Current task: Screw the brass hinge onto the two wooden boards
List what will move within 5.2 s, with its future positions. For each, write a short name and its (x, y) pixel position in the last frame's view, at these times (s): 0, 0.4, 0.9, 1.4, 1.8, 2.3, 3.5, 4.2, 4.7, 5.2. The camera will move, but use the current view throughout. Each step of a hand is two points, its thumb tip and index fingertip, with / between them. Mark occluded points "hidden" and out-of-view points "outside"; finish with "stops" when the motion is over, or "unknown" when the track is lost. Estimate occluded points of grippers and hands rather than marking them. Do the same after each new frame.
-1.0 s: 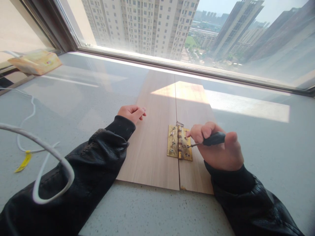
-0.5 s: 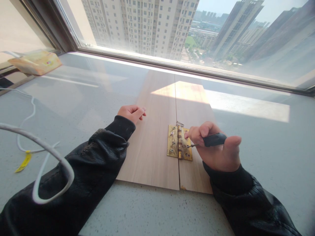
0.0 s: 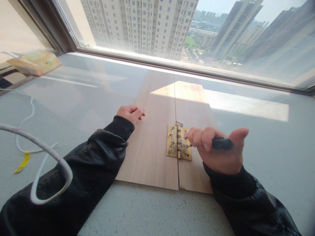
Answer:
black-handled screwdriver: (217, 144) (209, 142) (198, 148) (201, 144) (194, 121) (186, 120) (202, 121) (222, 151) (218, 153) (201, 156)
small metal screw: (187, 146) (187, 146) (187, 146) (188, 145) (185, 123) (178, 123) stops
right hand: (254, 127)/(210, 154) (189, 141)/(200, 148) (193, 148)/(195, 149) (193, 147)/(189, 145) (191, 123)/(187, 122) (182, 122)/(178, 119) (190, 121)/(188, 123) (230, 139)/(219, 157) (226, 141)/(214, 160) (216, 156)/(201, 153)

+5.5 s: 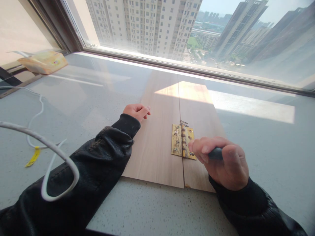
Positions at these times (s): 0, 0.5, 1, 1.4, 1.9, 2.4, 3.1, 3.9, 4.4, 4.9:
black-handled screwdriver: (214, 154) (211, 155) (211, 155) (213, 157) (208, 155) (212, 156) (212, 159) (216, 159) (214, 158) (213, 164)
right hand: (230, 147)/(205, 153) (212, 161)/(208, 151) (221, 162)/(206, 149) (226, 166)/(205, 154) (220, 161)/(205, 150) (231, 159)/(203, 158) (226, 167)/(204, 161) (246, 161)/(201, 164) (230, 164)/(212, 153) (213, 181)/(194, 162)

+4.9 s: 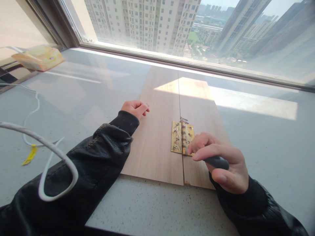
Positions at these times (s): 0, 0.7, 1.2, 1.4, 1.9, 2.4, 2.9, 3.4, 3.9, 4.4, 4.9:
black-handled screwdriver: (215, 161) (213, 155) (213, 156) (216, 155) (216, 153) (219, 151) (217, 152) (212, 150) (214, 153) (217, 156) (214, 156)
right hand: (215, 179)/(194, 160) (221, 171)/(213, 150) (240, 153)/(204, 164) (236, 168)/(204, 161) (239, 163)/(209, 150) (252, 161)/(207, 155) (235, 165)/(216, 146) (235, 142)/(203, 160) (229, 161)/(209, 144) (239, 161)/(206, 153) (223, 168)/(210, 150)

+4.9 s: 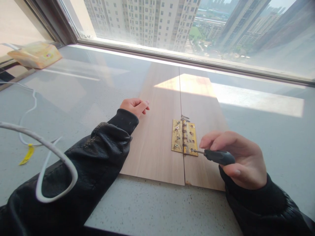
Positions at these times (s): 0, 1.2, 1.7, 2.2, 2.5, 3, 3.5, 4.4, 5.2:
black-handled screwdriver: (217, 156) (218, 153) (220, 156) (217, 158) (220, 153) (221, 154) (222, 152) (222, 146) (222, 151)
right hand: (228, 170)/(213, 150) (231, 167)/(200, 152) (240, 165)/(205, 151) (233, 169)/(214, 151) (243, 156)/(211, 145) (222, 168)/(216, 148) (235, 160)/(206, 148) (234, 154)/(209, 142) (236, 160)/(207, 147)

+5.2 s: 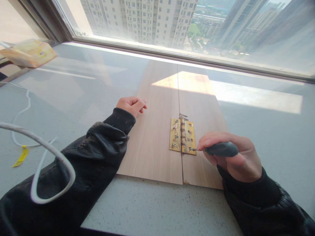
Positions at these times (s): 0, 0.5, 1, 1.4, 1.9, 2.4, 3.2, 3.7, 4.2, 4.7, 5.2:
black-handled screwdriver: (220, 149) (218, 152) (220, 148) (223, 151) (219, 149) (223, 154) (224, 155) (221, 150) (221, 150) (222, 156) (225, 154)
right hand: (234, 159)/(204, 146) (215, 164)/(217, 147) (246, 150)/(207, 151) (256, 153)/(213, 149) (245, 156)/(218, 142) (270, 141)/(211, 150) (252, 184)/(217, 133) (251, 154)/(208, 151) (260, 144)/(211, 154) (262, 174)/(217, 152) (262, 141)/(212, 162)

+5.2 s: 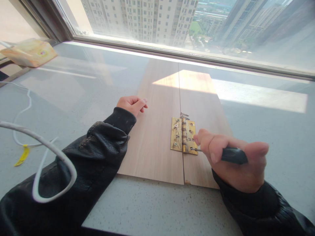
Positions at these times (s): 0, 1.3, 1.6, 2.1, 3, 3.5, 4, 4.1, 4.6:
black-handled screwdriver: (228, 155) (241, 151) (209, 152) (204, 155) (207, 157) (209, 153) (214, 156) (219, 137) (194, 111)
small metal screw: (193, 149) (194, 149) (192, 148) (192, 149) (192, 148) (190, 148) (192, 148) (195, 135) (186, 114)
right hand: (268, 142)/(214, 163) (215, 150)/(218, 151) (191, 147)/(205, 156) (193, 149)/(201, 156) (202, 152)/(202, 159) (191, 149)/(207, 157) (202, 151)/(202, 154) (202, 137)/(202, 138) (192, 113)/(190, 114)

